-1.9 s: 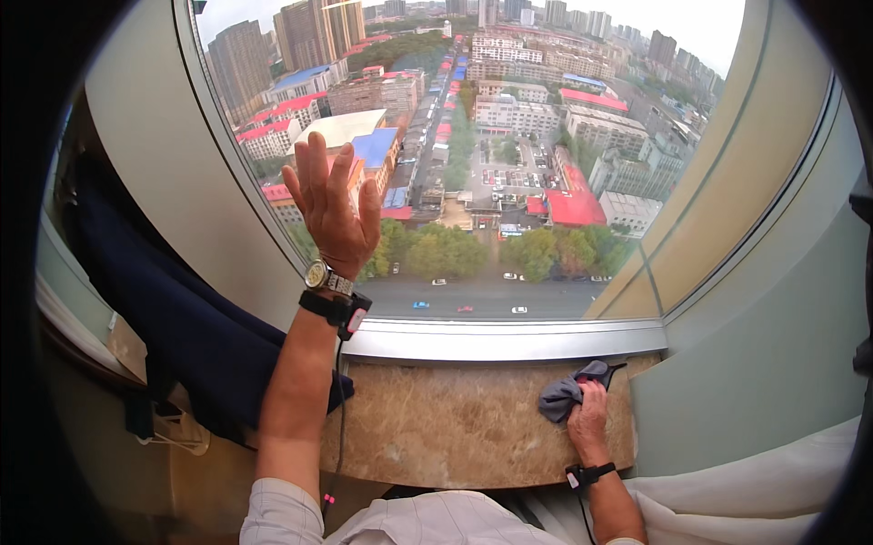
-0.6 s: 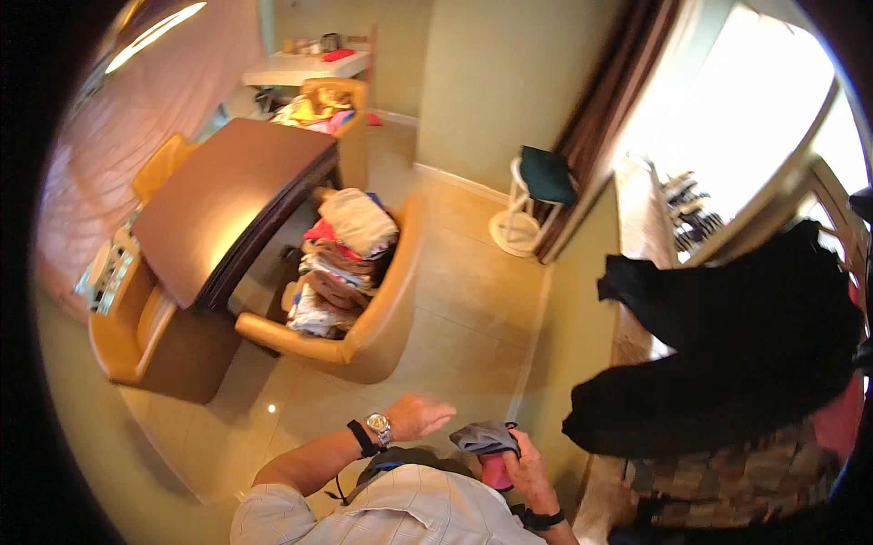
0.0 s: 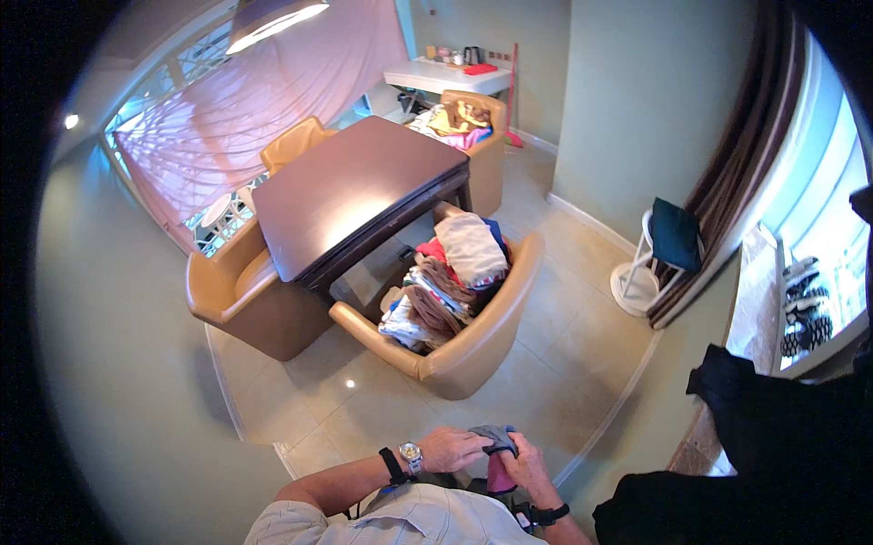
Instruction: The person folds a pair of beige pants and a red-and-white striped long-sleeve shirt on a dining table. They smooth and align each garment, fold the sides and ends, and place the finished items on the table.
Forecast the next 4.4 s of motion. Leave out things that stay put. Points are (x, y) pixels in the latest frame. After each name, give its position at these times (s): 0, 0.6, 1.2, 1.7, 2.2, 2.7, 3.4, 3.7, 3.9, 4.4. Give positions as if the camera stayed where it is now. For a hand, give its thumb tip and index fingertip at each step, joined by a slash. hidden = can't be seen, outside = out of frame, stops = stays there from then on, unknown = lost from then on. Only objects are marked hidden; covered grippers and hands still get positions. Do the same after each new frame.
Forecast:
gray and pink cleaning cloth: (498, 451) (382, 391) (305, 362) (304, 260) (322, 219) stops
left hand: (480, 457)/(488, 443) (352, 391)/(350, 379) (280, 366)/(279, 362) (261, 310)/(259, 298) (218, 299)/(215, 291) (205, 323)/(196, 317) (206, 298)/(195, 298) (207, 285)/(200, 287) (204, 288)/(199, 289) (201, 310)/(194, 313)
right hand: (501, 450)/(507, 432) (367, 390)/(365, 377) (302, 349)/(298, 344) (294, 239)/(291, 230) (299, 254)/(300, 236) (293, 288)/(293, 264) (265, 303)/(267, 288) (265, 329)/(271, 317) (270, 348)/(281, 340) (276, 342)/(285, 335)

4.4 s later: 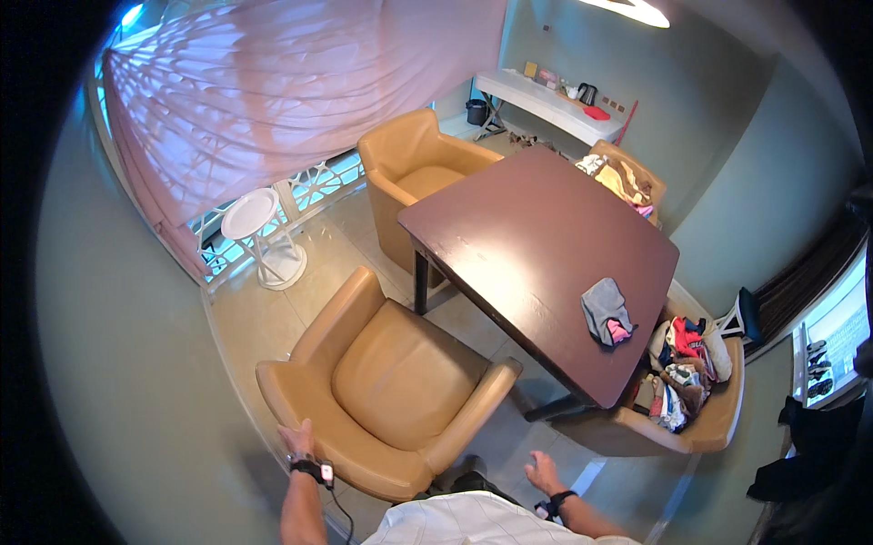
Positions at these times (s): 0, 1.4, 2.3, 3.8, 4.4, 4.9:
gray and pink cleaning cloth: (607, 311) (607, 311) (607, 311) (616, 302) (601, 274) (598, 276)
tan leather armchair: (386, 386) (386, 398) (456, 362) stops
left hand: (306, 422)/(281, 422) (290, 447)/(260, 432) (320, 440)/(290, 432) (505, 279)/(513, 257) (553, 306)/(569, 289) (546, 306)/(558, 289)
right hand: (525, 466)/(530, 454) (459, 453)/(459, 446) (564, 463)/(570, 456) (602, 333)/(610, 330) (655, 336)/(660, 335) (703, 354)/(705, 360)

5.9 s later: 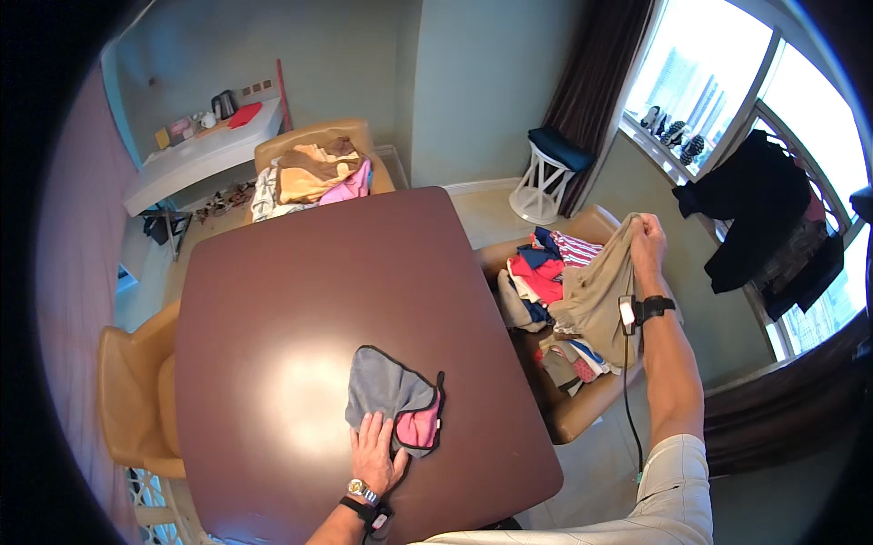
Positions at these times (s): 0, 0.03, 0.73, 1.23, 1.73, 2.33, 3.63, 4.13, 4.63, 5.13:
beige pants: (603, 293) (598, 294) (528, 234) (528, 302) (498, 343) (568, 384) (437, 375) (412, 361) (447, 391) (459, 406)
left hand: (401, 452)/(388, 421) (401, 451)/(389, 420) (395, 433)/(372, 420) (424, 422)/(399, 403) (436, 406)/(424, 385) (461, 428)/(443, 399) (343, 441)/(336, 432) (323, 433)/(321, 429) (401, 487)/(382, 481) (389, 497)/(368, 488)
right hand: (633, 221)/(632, 222) (629, 223)/(629, 223) (547, 182)/(538, 181) (613, 171)/(599, 161) (547, 241)/(542, 238) (605, 311)/(593, 313) (437, 283)/(427, 267) (431, 288)/(425, 267) (488, 308)/(485, 284) (539, 338)/(533, 325)

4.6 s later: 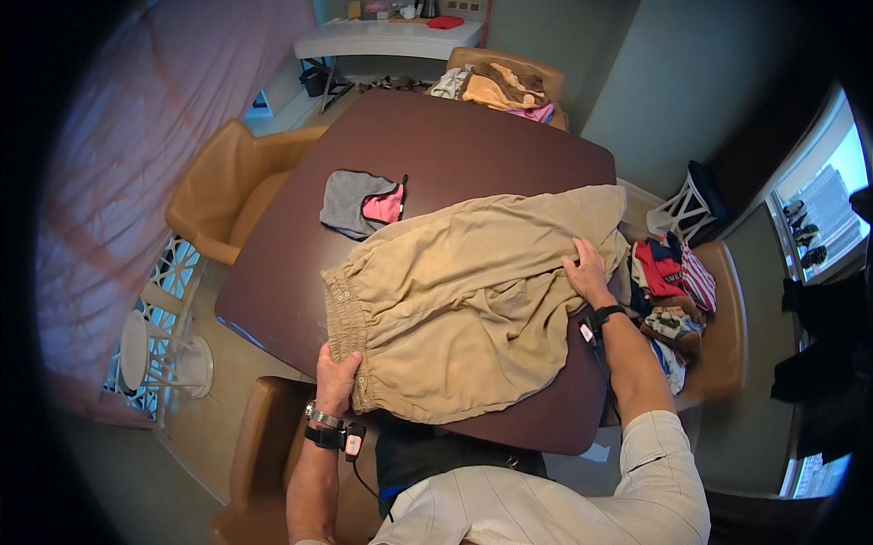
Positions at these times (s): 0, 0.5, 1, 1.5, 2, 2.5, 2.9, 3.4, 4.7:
beige pants: (471, 300) (470, 318) (464, 323) (453, 336) (464, 334) (470, 364) (466, 332) (474, 326) (449, 331)
left hand: (358, 352)/(349, 338) (341, 355)/(333, 337) (331, 356)/(318, 333) (323, 375)/(303, 350) (352, 431)/(348, 411) (317, 454)/(320, 425) (314, 403)/(316, 376) (320, 369)/(320, 372) (384, 324)/(384, 301)
right hand: (562, 261)/(572, 240) (592, 321)/(594, 304) (593, 315)/(595, 294) (573, 343)/(577, 318) (571, 382)/(564, 373) (632, 348)/(630, 340) (601, 271)/(600, 261) (588, 295)/(596, 274) (595, 311)/(597, 302)

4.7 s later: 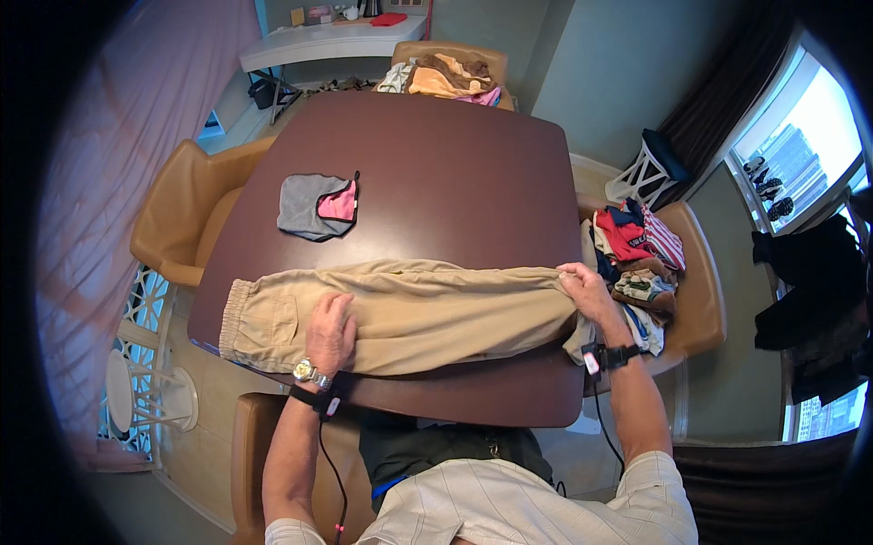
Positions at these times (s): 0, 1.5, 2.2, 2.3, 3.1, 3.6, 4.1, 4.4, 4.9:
beige pants: (416, 317) (412, 318) (416, 314) (418, 314) (406, 318) (397, 320) (398, 323) (402, 332) (394, 328)
left hand: (351, 319)/(348, 295) (325, 334)/(313, 299) (400, 360)/(397, 352) (402, 365)/(397, 357) (414, 362)/(409, 348) (455, 340)/(461, 322) (424, 350)/(427, 328) (420, 359)/(424, 338) (361, 341)/(357, 316)
right hand: (562, 281)/(563, 272) (573, 296)/(583, 280) (586, 285)/(590, 274) (581, 294)/(590, 284) (581, 321)/(590, 314) (574, 331)/(581, 316) (590, 337)/(589, 313) (595, 338)/(598, 322) (529, 352)/(521, 341)

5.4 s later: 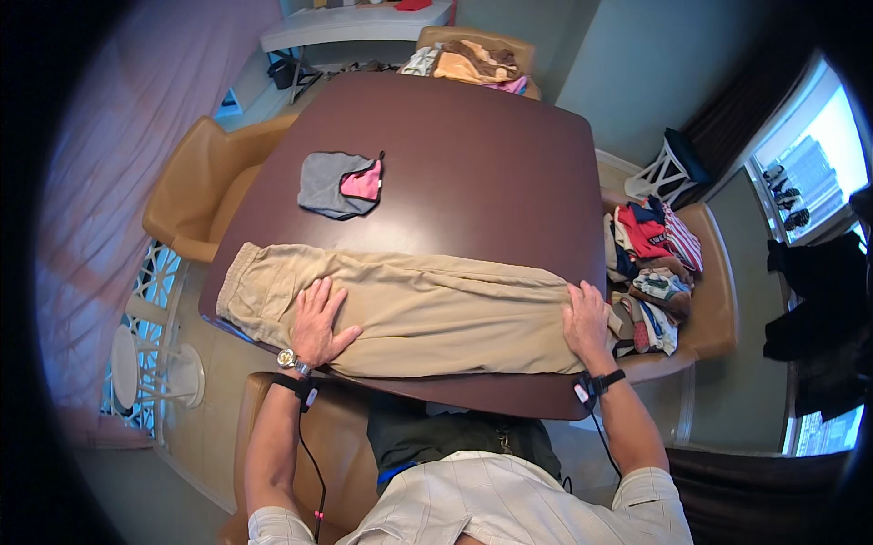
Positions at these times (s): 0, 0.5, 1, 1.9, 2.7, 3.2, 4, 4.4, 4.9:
beige pants: (409, 313) (422, 318) (425, 322) (427, 289) (427, 289) (426, 299) (421, 297) (409, 310) (449, 304)
left hand: (355, 331)/(341, 291) (355, 310)/(352, 281) (402, 276)/(404, 271) (384, 300)/(383, 269) (368, 315)/(357, 286) (271, 305)/(245, 302) (248, 302)/(244, 302) (229, 304)/(223, 298) (393, 344)/(384, 309)
right hand: (566, 309)/(572, 287) (602, 304)/(607, 300) (599, 315)/(602, 312) outside/(405, 531) (538, 304)/(545, 274) (546, 304)/(552, 276) (516, 291)/(518, 261) (474, 305)/(468, 279) (584, 286)/(604, 256)

